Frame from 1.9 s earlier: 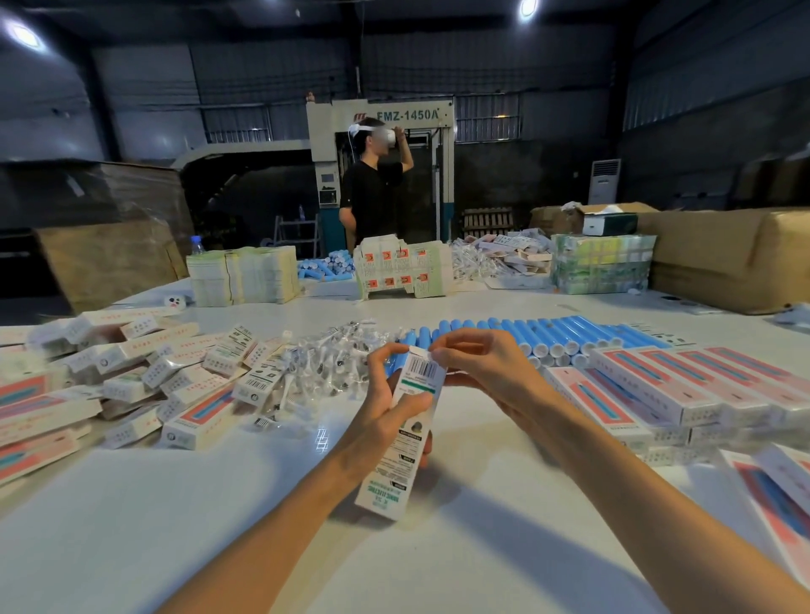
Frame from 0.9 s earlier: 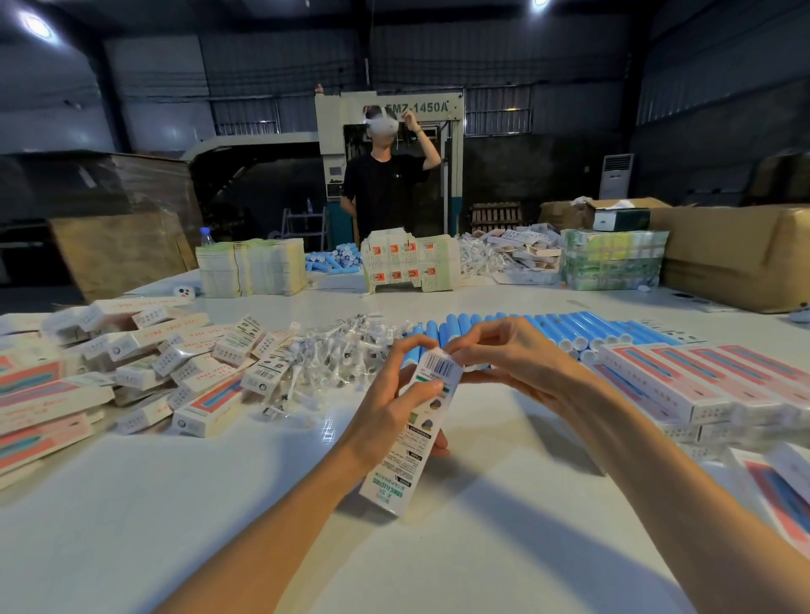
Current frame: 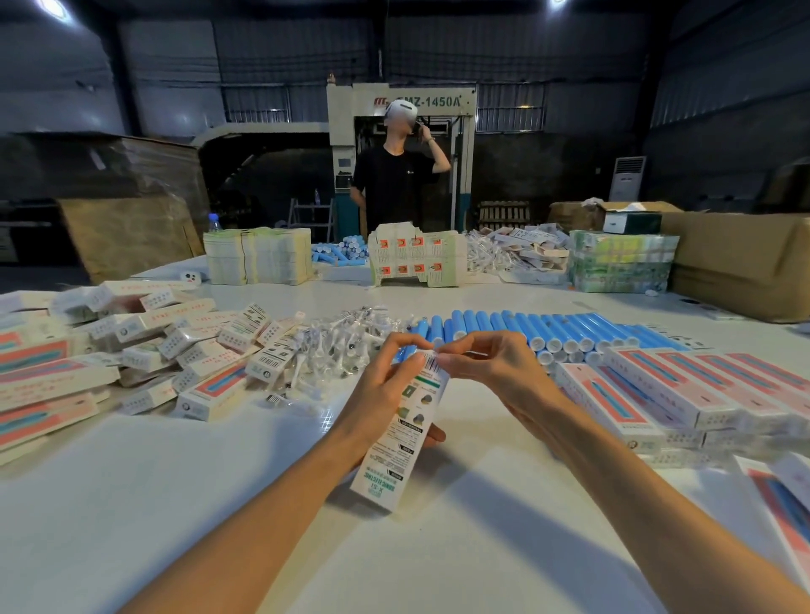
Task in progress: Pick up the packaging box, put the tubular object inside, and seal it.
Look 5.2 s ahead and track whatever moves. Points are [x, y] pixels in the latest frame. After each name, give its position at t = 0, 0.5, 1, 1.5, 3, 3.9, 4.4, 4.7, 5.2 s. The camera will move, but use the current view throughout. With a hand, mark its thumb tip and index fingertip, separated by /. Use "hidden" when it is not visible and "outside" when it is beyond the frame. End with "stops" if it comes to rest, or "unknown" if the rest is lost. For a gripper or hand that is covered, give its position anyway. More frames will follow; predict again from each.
white and pink toothbrush box: [400, 430] [405, 438] [427, 414] [521, 426] [757, 521] hidden hidden hidden hidden
white and pink toothbrush box: [216, 387] [216, 387] [216, 387] [216, 387] [216, 387] [216, 387] [216, 387] [212, 377] [196, 405]
left hand: [425, 356]/[425, 346] [423, 356]/[417, 356] [407, 343]/[405, 345] [418, 363]/[424, 355] [435, 418]/[460, 428] [406, 401]/[422, 403] [318, 372]/[302, 349] [257, 383]/[214, 357] [207, 433]/[184, 394]
right hand: [437, 360]/[441, 363] [427, 365]/[432, 368] [429, 346]/[409, 353] [506, 393]/[508, 395] [723, 530]/[737, 496] [442, 384]/[445, 393] [435, 393]/[431, 403] [435, 390]/[432, 402] [428, 396]/[426, 407]

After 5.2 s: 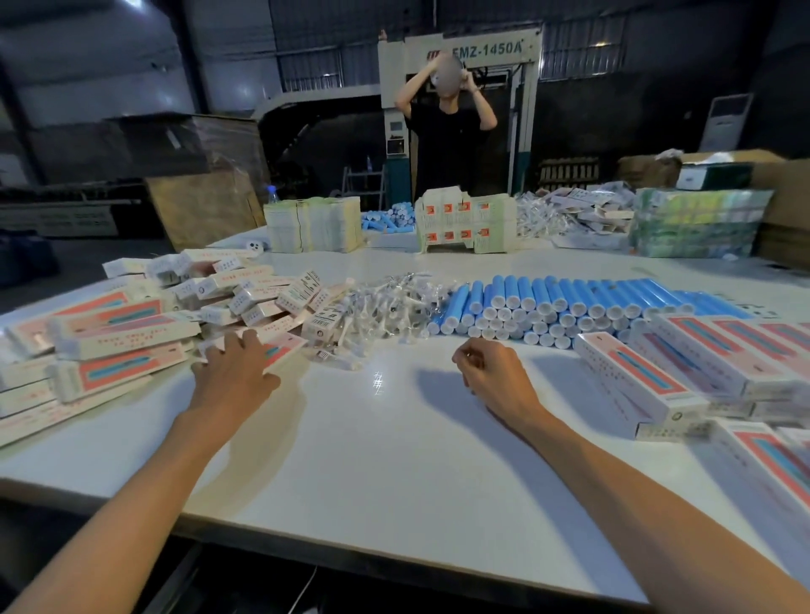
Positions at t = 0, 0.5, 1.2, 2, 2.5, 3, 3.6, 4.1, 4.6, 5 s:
white and pink toothbrush box: [259, 353] [373, 298] [386, 305] [397, 325] [436, 345] [430, 346] [363, 304] [379, 302] [434, 343] [439, 346]
blue tubular toothbrush handle: hidden hidden [496, 302] [481, 277] [511, 231] [475, 275] hidden hidden hidden hidden
brush head in clear wrapper: hidden hidden hidden hidden hidden hidden hidden hidden [486, 234] [458, 273]
left hand: [269, 378]/[250, 345] [389, 344]/[357, 312] [404, 308]/[390, 313] [421, 315]/[408, 311] [454, 335]/[449, 328] [454, 334]/[448, 327] [373, 286]/[369, 289] [390, 285]/[384, 283] [451, 333]/[448, 319] [454, 333]/[448, 316]
right hand: [460, 355]/[458, 365] [467, 345]/[466, 354] [494, 289]/[496, 281] [486, 274]/[501, 246] [509, 227]/[517, 226] [470, 285]/[479, 242] [381, 362]/[379, 349] [386, 346]/[386, 336] [499, 227]/[497, 212] [459, 259]/[476, 248]

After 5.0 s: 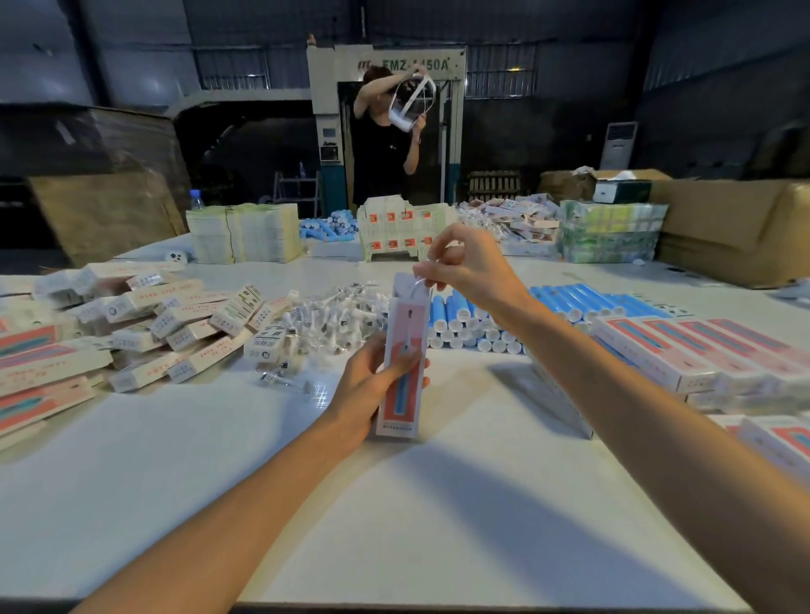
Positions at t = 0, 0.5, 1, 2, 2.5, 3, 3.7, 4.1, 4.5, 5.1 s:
white and pink toothbrush box: [404, 363] [404, 360] [404, 365] [439, 375] [437, 381] [435, 384] [423, 388] [421, 390] [414, 389] [424, 360]
left hand: [416, 348]/[407, 330] [417, 350]/[406, 335] [422, 347]/[382, 301] [441, 332]/[430, 302] [448, 339]/[438, 304] [447, 340]/[438, 308] [463, 354]/[429, 305] [467, 355]/[433, 301] [453, 349]/[422, 312] [418, 337]/[406, 321]
right hand: [419, 270]/[434, 260] [418, 259]/[427, 252] [422, 301]/[418, 284] [445, 322]/[447, 302] [459, 294]/[452, 286] [461, 296]/[450, 298] [452, 312]/[446, 311] [458, 317]/[454, 318] [440, 333]/[435, 315] [413, 389]/[430, 338]

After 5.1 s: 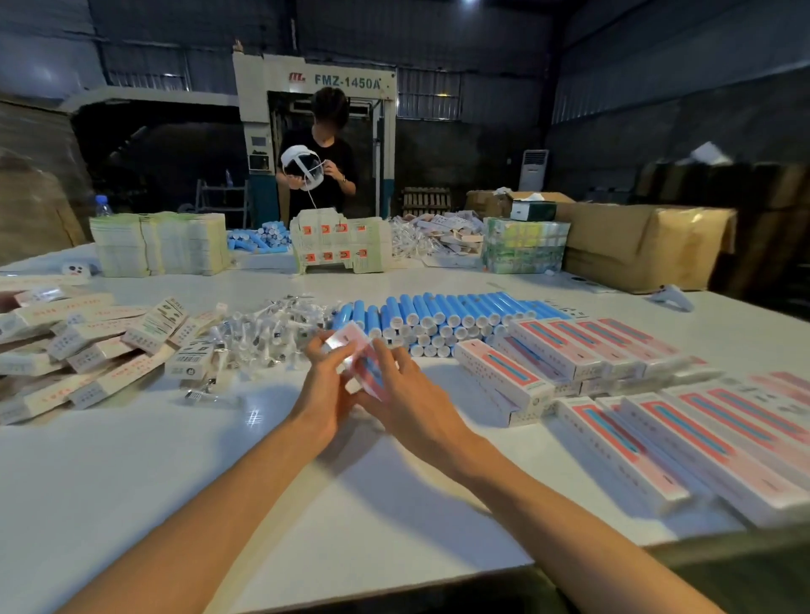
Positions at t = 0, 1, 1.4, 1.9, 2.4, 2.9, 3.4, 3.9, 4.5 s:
white and pink toothbrush box: [361, 363] outside outside hidden hidden hidden hidden hidden hidden
white and pink toothbrush box: [192, 358] [192, 358] [192, 358] [192, 358] [203, 340] [207, 314] [315, 314] [289, 346] [294, 359]
blue tubular toothbrush handle: hidden hidden hidden hidden hidden hidden hidden [399, 316] [378, 296]
left hand: [356, 344]/[343, 329] [395, 414]/[419, 399] [401, 407]/[425, 408] [330, 371]/[338, 367] [214, 345]/[186, 343] [216, 357]/[170, 325] [329, 318]/[307, 315] [296, 340]/[314, 341] [275, 320]/[324, 331]
right hand: [351, 393]/[367, 344] [791, 407]/[800, 384] [589, 313]/[587, 308] [373, 370]/[367, 378] [366, 370]/[355, 375] [355, 378]/[344, 387] [361, 371]/[350, 378] [393, 305]/[396, 302] [380, 314]/[385, 280]

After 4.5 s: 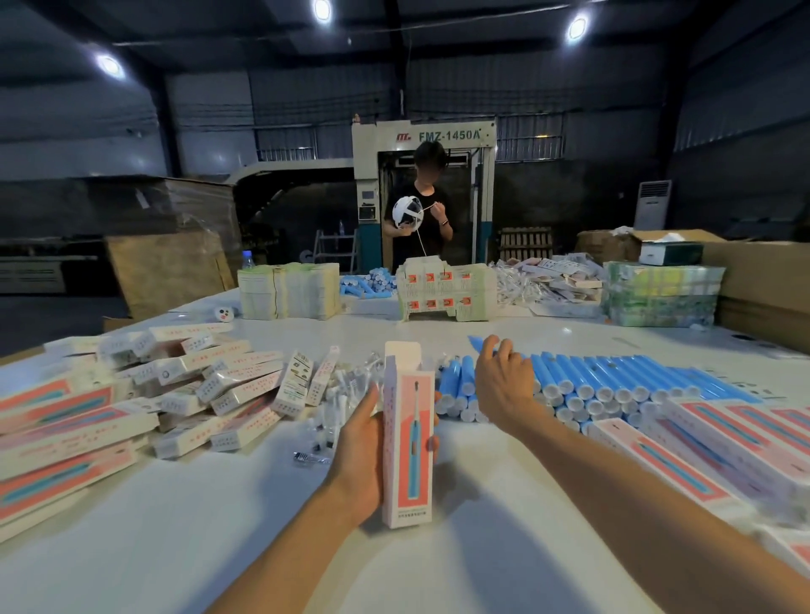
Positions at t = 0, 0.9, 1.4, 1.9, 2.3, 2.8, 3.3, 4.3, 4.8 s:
white and pink toothbrush box: [409, 439] [422, 459] [329, 431] [326, 427] [381, 434] [420, 454] [450, 462] [453, 466] [461, 464]
blue tubular toothbrush handle: [489, 357] [428, 357] hidden hidden hidden hidden hidden hidden hidden
brush head in clear wrapper: hidden hidden hidden hidden [412, 410] [493, 394] [458, 343] hidden hidden
left hand: [386, 385]/[434, 399] [402, 391]/[451, 416] [297, 381]/[346, 394] [294, 381]/[340, 400] [402, 397]/[383, 388] [434, 406]/[422, 406] [452, 413]/[441, 410] [461, 417]/[420, 370] [464, 415]/[427, 365]
right hand: [491, 377]/[497, 339] [422, 368]/[426, 314] [410, 396]/[399, 390] [342, 394]/[337, 414] [430, 435]/[404, 388] [493, 408]/[493, 361] [456, 333]/[464, 306] [463, 380]/[453, 346] [468, 402]/[481, 354]

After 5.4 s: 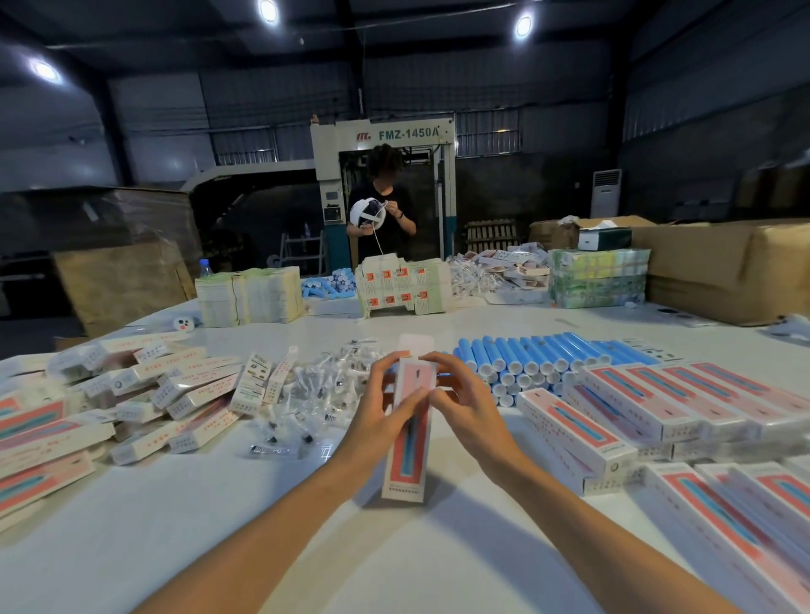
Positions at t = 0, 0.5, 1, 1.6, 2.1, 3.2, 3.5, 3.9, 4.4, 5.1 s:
white and pink toothbrush box: [410, 427] [425, 437] [426, 447] [416, 453] [408, 448] [396, 451] [392, 453] [387, 454] [387, 466] [386, 463]
left hand: [424, 384]/[404, 350] [414, 378]/[413, 366] [418, 380]/[419, 365] [416, 382]/[418, 367] [410, 379]/[402, 356] [405, 377]/[405, 364] [407, 376]/[403, 367] [406, 378]/[410, 380] [402, 378]/[406, 385] [399, 377]/[402, 376]
right hand: [428, 391]/[423, 359] [433, 381]/[426, 369] [449, 358]/[449, 351] [447, 368]/[435, 369] [434, 371]/[434, 369] [424, 381]/[422, 377] [420, 383]/[418, 376] [416, 385]/[418, 390] [412, 391]/[417, 394] [412, 387]/[419, 387]

